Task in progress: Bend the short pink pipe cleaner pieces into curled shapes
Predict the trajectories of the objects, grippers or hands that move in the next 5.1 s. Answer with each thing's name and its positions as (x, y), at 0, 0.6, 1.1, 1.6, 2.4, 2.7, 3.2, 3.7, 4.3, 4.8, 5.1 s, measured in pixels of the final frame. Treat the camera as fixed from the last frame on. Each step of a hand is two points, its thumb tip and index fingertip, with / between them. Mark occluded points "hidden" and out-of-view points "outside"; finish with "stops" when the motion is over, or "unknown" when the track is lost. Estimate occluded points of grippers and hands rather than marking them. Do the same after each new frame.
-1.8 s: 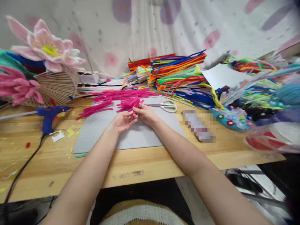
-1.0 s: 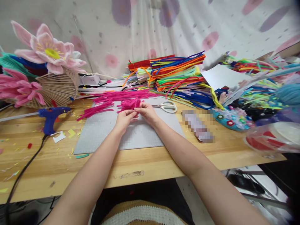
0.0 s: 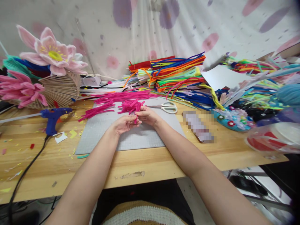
pink pipe cleaner petal: (138, 111) (140, 105) (139, 105) (139, 105) (136, 105) stops
left hand: (138, 116)/(137, 118) (136, 111)/(135, 109) (133, 110)/(133, 109) (133, 110)/(134, 109) (137, 112)/(136, 112) (137, 112)/(136, 113) (133, 111)/(133, 111) (133, 111)/(133, 112) (139, 112)/(137, 114) (140, 113)/(138, 115) (141, 114)/(139, 116)
right hand: (136, 114)/(138, 113) (136, 105)/(142, 108) (134, 105)/(140, 109) (135, 105)/(140, 108) (133, 108)/(138, 110) (133, 109)/(139, 110) (132, 108)/(138, 109) (132, 108)/(138, 110) (133, 109)/(139, 110) (137, 106)/(142, 109) (136, 107)/(142, 110)

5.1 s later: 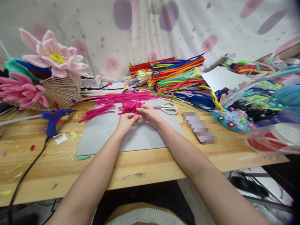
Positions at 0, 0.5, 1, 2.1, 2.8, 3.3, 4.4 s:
pink pipe cleaner petal: (138, 108) (138, 114) (134, 112) (140, 115) (140, 114) (136, 115) (134, 113)
left hand: (142, 115)/(140, 117) (138, 113)/(139, 115) (137, 115)/(137, 112) (141, 117)/(140, 119) (139, 115)/(139, 119) (135, 114)/(135, 118) (132, 113)/(132, 116)
right hand: (136, 108)/(143, 111) (133, 110)/(138, 115) (133, 110)/(135, 110) (141, 116)/(143, 117) (139, 114)/(141, 112) (136, 115)/(138, 116) (135, 115)/(136, 116)

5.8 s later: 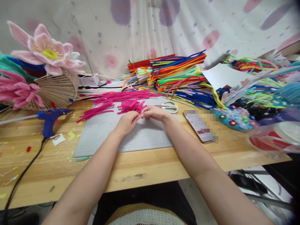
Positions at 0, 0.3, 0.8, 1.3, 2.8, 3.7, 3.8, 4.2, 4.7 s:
pink pipe cleaner petal: (141, 115) (146, 115) (149, 117) (142, 115) (132, 112) (132, 112) (131, 113) (133, 111) (133, 110)
left hand: (140, 117)/(140, 119) (146, 120)/(144, 124) (148, 121)/(147, 126) (143, 111)/(141, 119) (132, 108)/(130, 111) (132, 108)/(131, 110) (133, 108)/(129, 111) (135, 111)/(131, 113) (132, 112)/(133, 111)
right hand: (142, 117)/(142, 119) (146, 119)/(146, 119) (149, 121)/(147, 121) (142, 116)/(143, 117) (134, 116)/(135, 118) (131, 117)/(132, 119) (131, 118)/(132, 119) (135, 113)/(136, 116) (134, 114)/(135, 115)

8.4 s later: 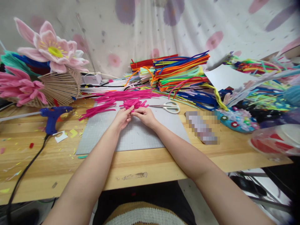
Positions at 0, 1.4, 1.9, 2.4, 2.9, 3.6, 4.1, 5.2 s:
pink pipe cleaner petal: (132, 111) (131, 112) (132, 112) (133, 112) (132, 111) (133, 111) (132, 111) (142, 110)
left hand: (136, 105)/(133, 110) (134, 104)/(132, 112) (135, 108)/(131, 113) (136, 107)/(132, 111) (134, 107)/(133, 108) (134, 107)/(134, 111) (132, 106)/(131, 113) (122, 102)/(126, 105)
right hand: (131, 113)/(132, 115) (131, 115)/(131, 117) (134, 116)/(133, 118) (134, 114)/(135, 117) (134, 114)/(135, 118) (133, 113)/(136, 117) (132, 114)/(134, 117) (144, 112)/(144, 113)

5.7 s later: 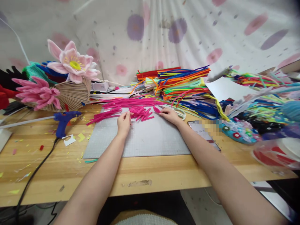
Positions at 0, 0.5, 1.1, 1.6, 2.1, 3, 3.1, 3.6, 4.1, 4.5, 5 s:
pink pipe cleaner petal: (157, 110) (162, 112) (162, 117) (166, 114) (164, 112) (161, 112) (160, 112) (161, 111) (163, 112) stops
left hand: (130, 111)/(133, 114) (131, 111)/(134, 114) (143, 120)/(143, 120) (171, 127)/(167, 116) (156, 139)/(156, 127) (120, 113)/(120, 113) (126, 112)/(124, 116) (141, 123)/(143, 118) (135, 120)/(135, 115) (135, 121)/(136, 116) (115, 118)/(113, 119)
right hand: (158, 113)/(158, 114) (168, 114)/(164, 111) (169, 116)/(167, 116) (169, 114)/(167, 114) (167, 117)/(167, 114) (165, 113)/(164, 114) (165, 113)/(164, 113) (168, 111)/(166, 111) (150, 115)/(149, 114) (149, 119)/(148, 118) (151, 116)/(150, 116)

